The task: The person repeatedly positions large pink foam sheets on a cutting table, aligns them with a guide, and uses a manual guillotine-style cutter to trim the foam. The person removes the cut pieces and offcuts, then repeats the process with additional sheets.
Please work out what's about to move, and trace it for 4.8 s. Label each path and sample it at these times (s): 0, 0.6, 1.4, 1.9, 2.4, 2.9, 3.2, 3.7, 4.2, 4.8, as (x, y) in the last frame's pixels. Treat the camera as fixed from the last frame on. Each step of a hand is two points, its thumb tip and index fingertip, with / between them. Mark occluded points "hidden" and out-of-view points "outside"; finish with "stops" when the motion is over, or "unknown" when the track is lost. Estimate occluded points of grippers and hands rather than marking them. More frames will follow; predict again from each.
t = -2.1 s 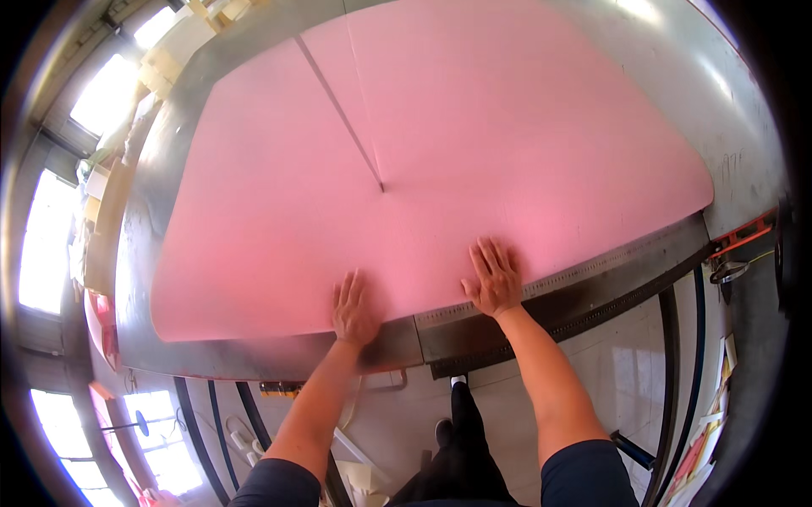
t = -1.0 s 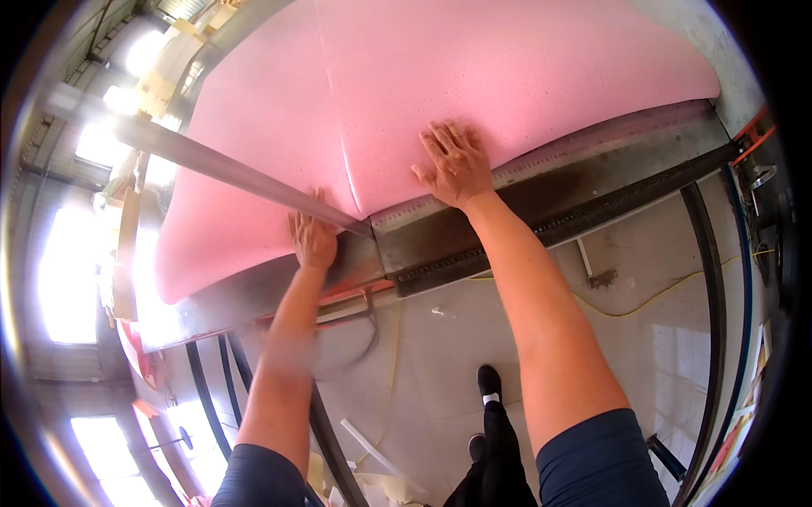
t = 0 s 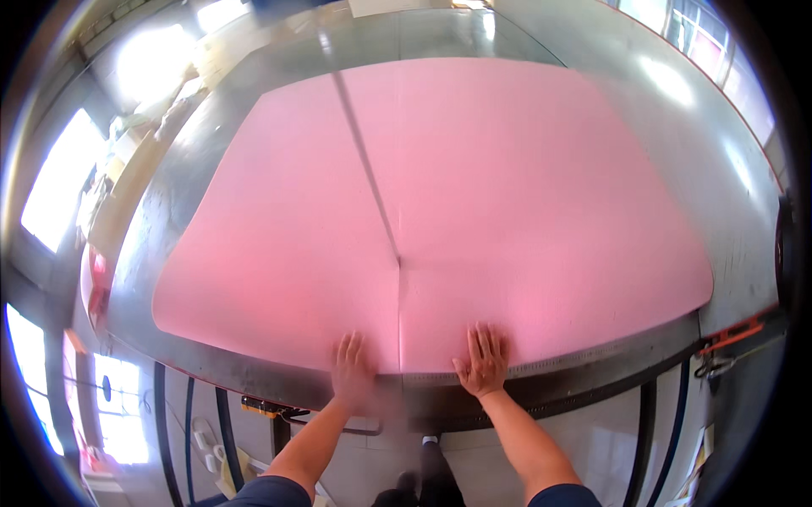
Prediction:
large pink foam sheet: (533, 203) (505, 165) (498, 160) (512, 190) (515, 221) (526, 239) (514, 255) (588, 325) stops
narrower pink foam sheet: (292, 222) (272, 208) (274, 202) (270, 230) (268, 258) (274, 292) (264, 304) (268, 327) (251, 343) (255, 336)
sliding steel cutting table: (400, 387) (391, 374) (383, 367) (389, 404) (389, 445) (398, 474) (399, 485) (389, 444) stops
left hand: (374, 362)/(364, 338) (373, 359)/(364, 337) (373, 364)/(363, 340) (365, 376)/(355, 355) (368, 415)/(358, 397) (385, 445)/(379, 426) (384, 449)/(378, 434) (223, 433)/(226, 443) (188, 434)/(190, 431) (290, 470)/(281, 459)
right hand: (457, 358)/(473, 330) (452, 349)/(467, 323) (452, 350)/(469, 326) (440, 370)/(454, 346) (442, 411)/(457, 388) (460, 437)/(475, 415) (456, 446)/(471, 424) (430, 465)/(426, 460) (390, 465)/(395, 455) outside/(413, 504)

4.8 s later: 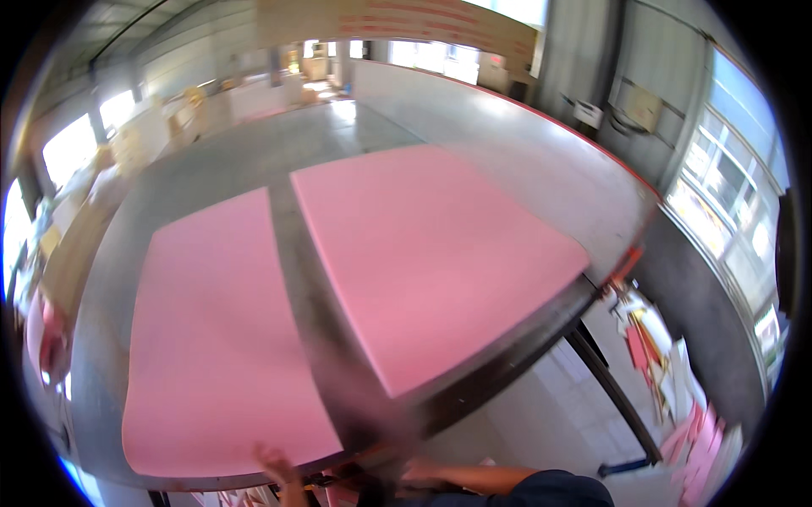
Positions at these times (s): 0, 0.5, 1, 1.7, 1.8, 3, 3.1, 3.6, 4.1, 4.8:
large pink foam sheet: (431, 247) (431, 247) (431, 247) (425, 237) (425, 238) (337, 154) (311, 83) (440, 189) (423, 247) (432, 208)
narrower pink foam sheet: (216, 336) (239, 306) stops
left hand: (270, 450)/(259, 443) (410, 421)/(389, 407) (421, 410)/(391, 406) (411, 384)/(406, 392) (407, 383)/(405, 389) outside outside (538, 236)/(543, 219) (484, 353)/(472, 351) (277, 255)/(272, 249)
right hand: (401, 480)/(403, 467) (532, 473)/(538, 470) (532, 449)/(537, 446) (546, 313)/(547, 286) (547, 308)/(547, 282) (396, 284)/(384, 264) (347, 219)/(338, 196) (440, 301)/(429, 293) (523, 334)/(516, 333) (545, 171)/(543, 168)

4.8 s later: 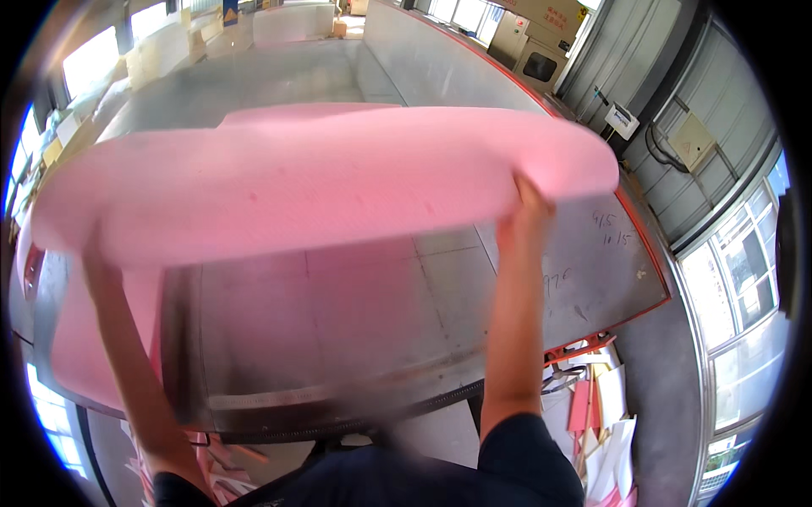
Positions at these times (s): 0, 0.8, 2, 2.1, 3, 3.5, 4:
large pink foam sheet: (343, 177) (348, 221) (353, 240) (356, 243) (340, 235) (341, 233) (349, 233)
left hand: (105, 229)/(113, 216) (243, 335)/(240, 331) (244, 370)/(247, 364) (245, 368)/(250, 361) (186, 325)/(174, 331) (193, 304)/(189, 305) (178, 284)/(174, 285)
right hand: (510, 179)/(511, 172) (458, 298)/(460, 294) (461, 336)/(464, 335) (460, 336)/(463, 335) (467, 331)/(467, 336) stops

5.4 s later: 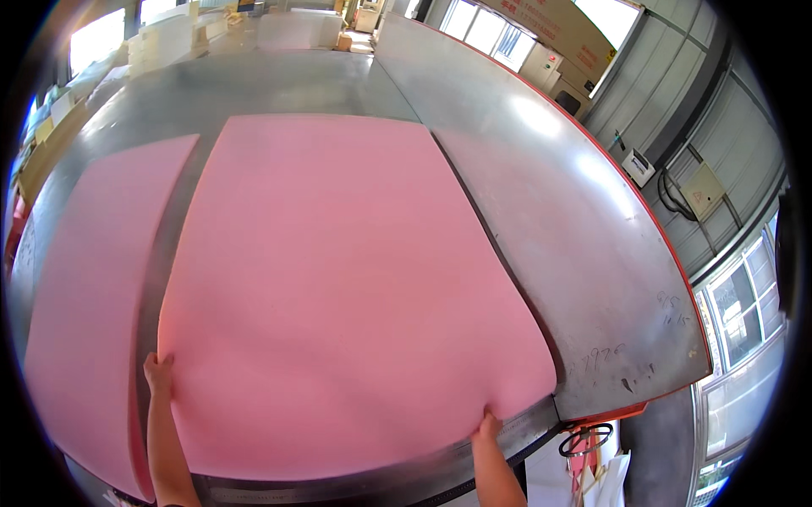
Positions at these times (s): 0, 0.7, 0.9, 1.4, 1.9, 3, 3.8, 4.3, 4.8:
large pink foam sheet: (345, 279) (392, 294) (399, 302) (402, 308) (562, 376) stops
metal guide fence with orange frame: (552, 196) (552, 196) (552, 196) (552, 196) (552, 196) (558, 294) (577, 310) (591, 312) (537, 266)
metal handwheel: (585, 440) (585, 440) (585, 440) (585, 440) (585, 440) (585, 440) (588, 435) (602, 437) (607, 435)
left hand: (170, 355)/(165, 361) (174, 348)/(166, 347) (174, 352)/(167, 351) (168, 349)/(156, 347) (233, 308)/(215, 294) (678, 285)/(667, 281) (687, 286)/(673, 278) (694, 285)/(678, 281) (680, 265)/(672, 249)
right hand: (490, 402)/(493, 396) (508, 406)/(507, 404) (506, 404)/(503, 405) (505, 404)/(499, 406) (573, 456)/(576, 464) (575, 388)/(571, 393) (586, 414)/(582, 417) (581, 431)/(583, 437) (595, 416)/(594, 425)

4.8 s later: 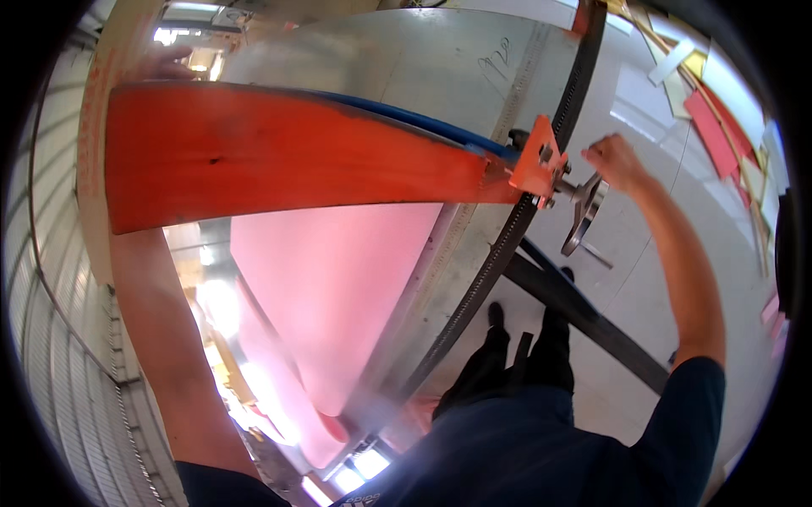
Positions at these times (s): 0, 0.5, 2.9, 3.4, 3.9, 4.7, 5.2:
metal guide fence with orange frame: (298, 146) (288, 125) (467, 37) (469, 39) (472, 38) (396, 69) (296, 59)
metal handwheel: (585, 214) (594, 211) (571, 233) (569, 235) (569, 234) (564, 227) (564, 227)
left hand: (184, 79)/(191, 59) (188, 51)/(200, 38) (131, 82)/(159, 77) (138, 83)/(164, 79) (137, 87)/(163, 83) (170, 74)/(186, 81) (176, 69)/(196, 73)
right hand: (586, 154)/(604, 168) (596, 139)/(616, 164) (595, 155)/(612, 185) (592, 161)/(610, 187) (591, 160)/(610, 188) (528, 119)/(533, 132) (551, 98)/(554, 110)

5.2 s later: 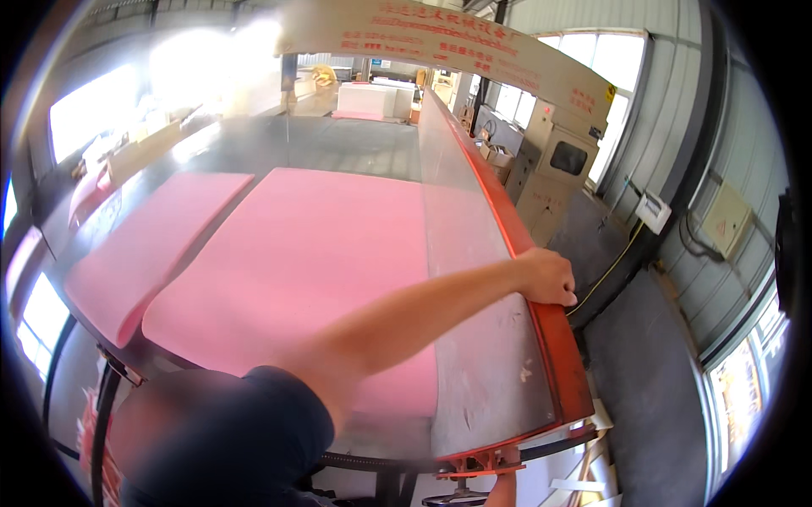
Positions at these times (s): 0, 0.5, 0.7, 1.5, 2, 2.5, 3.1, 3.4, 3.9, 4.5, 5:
large pink foam sheet: (317, 260) (317, 260) (317, 260) (309, 296) (314, 300) (314, 288) (318, 283) (323, 281) (325, 281) (325, 273) (332, 265)
metal guide fence with orange frame: (482, 253) (491, 232) stops
sliding steel cutting table: (317, 146) (317, 146) (317, 146) (317, 146) (187, 286) (203, 254) (190, 267) (188, 267) (186, 269) (188, 249) (182, 233)
left hand: (572, 301)/(556, 297) (439, 384)/(454, 356) (255, 401)/(257, 384) (162, 319)/(163, 304) (168, 360)/(175, 345) (170, 361)/(175, 345) (175, 354)/(179, 339) (178, 349)/(181, 333) (178, 343)/(182, 328) (170, 337)/(176, 325) (169, 328)/(174, 314)
right hand: (514, 440)/(506, 445) (371, 489)/(373, 490) (296, 478)/(302, 479) (180, 345)/(192, 329) (187, 358)/(200, 348) (188, 363)/(202, 354) (194, 360)/(208, 351) (197, 356)/(210, 346) (201, 353)/(213, 340) (195, 345)/(207, 331) (193, 338)/(203, 325)

